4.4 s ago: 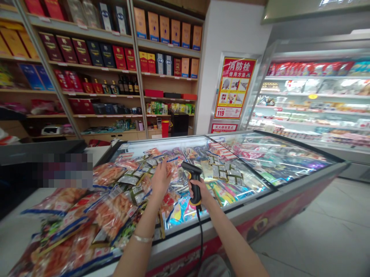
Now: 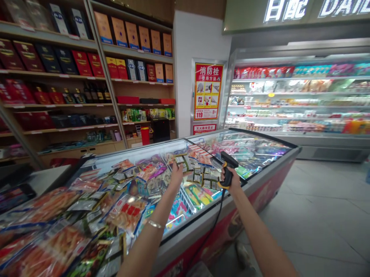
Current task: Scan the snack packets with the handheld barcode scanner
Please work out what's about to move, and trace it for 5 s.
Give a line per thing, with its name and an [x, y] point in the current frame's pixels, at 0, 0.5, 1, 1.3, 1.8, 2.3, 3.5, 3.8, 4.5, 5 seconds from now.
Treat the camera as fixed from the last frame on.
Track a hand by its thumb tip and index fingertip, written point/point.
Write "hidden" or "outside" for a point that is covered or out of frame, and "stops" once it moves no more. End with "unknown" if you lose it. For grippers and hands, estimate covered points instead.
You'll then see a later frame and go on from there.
black and yellow barcode scanner: [228, 168] [230, 168] [222, 163] [216, 159] [167, 176] [167, 178] [200, 162] [227, 162] [229, 164] [226, 152]
clear packet of orange snacks: hidden hidden hidden hidden [139, 170] [134, 165] [157, 161] [182, 159] [198, 155] [197, 165]

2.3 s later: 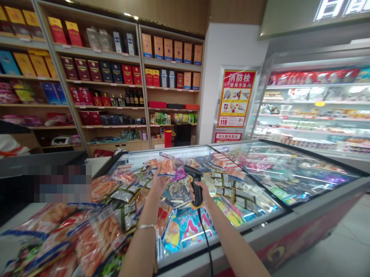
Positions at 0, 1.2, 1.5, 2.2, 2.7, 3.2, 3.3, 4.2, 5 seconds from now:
black and yellow barcode scanner: [195, 185] [235, 174] [268, 179] [268, 181] [268, 167] [191, 177] [186, 179] [187, 185] [186, 188]
clear packet of orange snacks: [164, 165] [186, 165] [211, 167] [229, 165] [225, 175] stops
green and gold snack packet: hidden hidden hidden hidden hidden [145, 175] [145, 176] hidden [147, 168]
left hand: [161, 166]/[166, 164] [182, 163]/[181, 160] [217, 173]/[211, 167] [233, 175]/[228, 167] [188, 151]/[182, 142] [151, 182]/[147, 178] [151, 183]/[147, 179] unknown
right hand: [195, 182]/[193, 188] [235, 174]/[231, 174] [267, 179]/[262, 177] [269, 177]/[263, 179] [272, 166]/[263, 166] [193, 170]/[189, 177] [188, 173]/[185, 181] [184, 182]/[181, 186] [184, 184]/[181, 187]

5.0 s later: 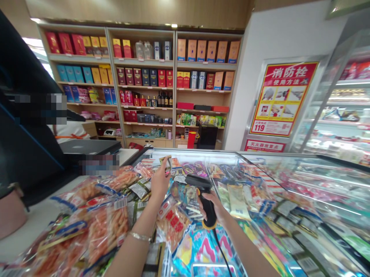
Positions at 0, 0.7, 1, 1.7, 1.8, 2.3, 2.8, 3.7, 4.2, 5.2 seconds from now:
black and yellow barcode scanner: [205, 199] [229, 181] [286, 191] [357, 231] [353, 230] [346, 231] [348, 231] [277, 183] [203, 180] [200, 190]
green and gold snack packet: [166, 165] [170, 158] [197, 157] [275, 218] [280, 220] [284, 225] [283, 225] [271, 222] [264, 221] [264, 221]
left hand: [169, 173]/[166, 158] [170, 167]/[170, 151] [197, 168]/[198, 149] [285, 239]/[272, 208] [290, 243]/[277, 213] [291, 240]/[277, 214] [285, 238]/[277, 214] [191, 170]/[189, 163] [172, 180]/[171, 174] [170, 173]/[172, 173]
right hand: [203, 193]/[199, 196] [231, 181]/[223, 181] [291, 192]/[279, 190] [362, 232]/[343, 223] [356, 231]/[340, 224] [349, 229]/[334, 221] [351, 232]/[338, 222] [280, 183]/[271, 180] [204, 179]/[200, 184] [199, 185]/[196, 194]

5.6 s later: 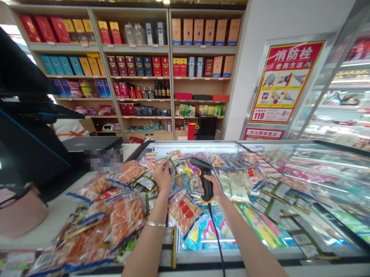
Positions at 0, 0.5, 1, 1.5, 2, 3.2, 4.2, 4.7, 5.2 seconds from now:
black and yellow barcode scanner: [205, 178] [197, 183] [198, 183] [203, 180] [305, 181] [343, 219] [357, 224] [237, 171] [197, 179]
green and gold snack packet: [172, 165] [169, 166] [166, 166] [166, 166] [193, 148] [277, 204] hidden hidden hidden
left hand: [167, 162]/[169, 160] [165, 162]/[167, 158] [164, 162]/[166, 158] [163, 161]/[164, 157] [186, 146]/[187, 142] [282, 207]/[274, 195] [269, 193]/[262, 180] [169, 161]/[166, 155] [159, 175]/[153, 168]
right hand: [204, 176]/[202, 180] [195, 184]/[196, 186] [196, 184]/[196, 186] [203, 179]/[202, 180] [307, 183]/[296, 183] [350, 218]/[337, 213] [363, 223]/[345, 213] [240, 170]/[232, 167] [196, 178]/[194, 180]

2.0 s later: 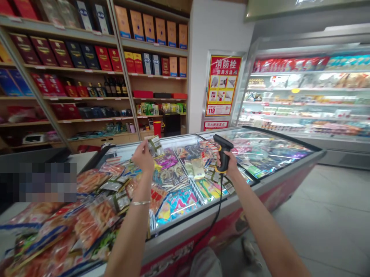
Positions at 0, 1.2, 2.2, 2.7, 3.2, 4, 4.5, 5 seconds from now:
black and yellow barcode scanner: [223, 152] [245, 169] [247, 169] [188, 155] [162, 170] [164, 170] [164, 170] [160, 173]
green and gold snack packet: [154, 145] [217, 172] hidden hidden hidden hidden hidden hidden
green and gold snack packet: hidden hidden hidden hidden hidden [122, 177] [124, 165] [120, 163]
left hand: [147, 144]/[148, 141] [219, 172]/[215, 167] [209, 165]/[205, 158] [133, 161]/[129, 157] [125, 177]/[117, 173] [130, 178]/[122, 178] [129, 166]/[125, 167] [125, 166]/[120, 166]
right hand: [224, 153]/[220, 155] [247, 167]/[243, 167] [248, 167]/[244, 165] [189, 155]/[185, 153] [161, 169]/[160, 172] [163, 169]/[161, 170] [163, 169]/[161, 170] [159, 172]/[156, 173]

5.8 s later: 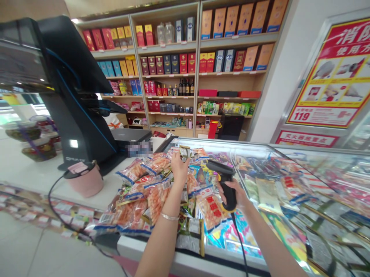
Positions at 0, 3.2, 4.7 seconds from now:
black and yellow barcode scanner: [226, 183] hidden [235, 176]
left hand: [187, 158]/[184, 155] [154, 161]/[152, 159] unknown

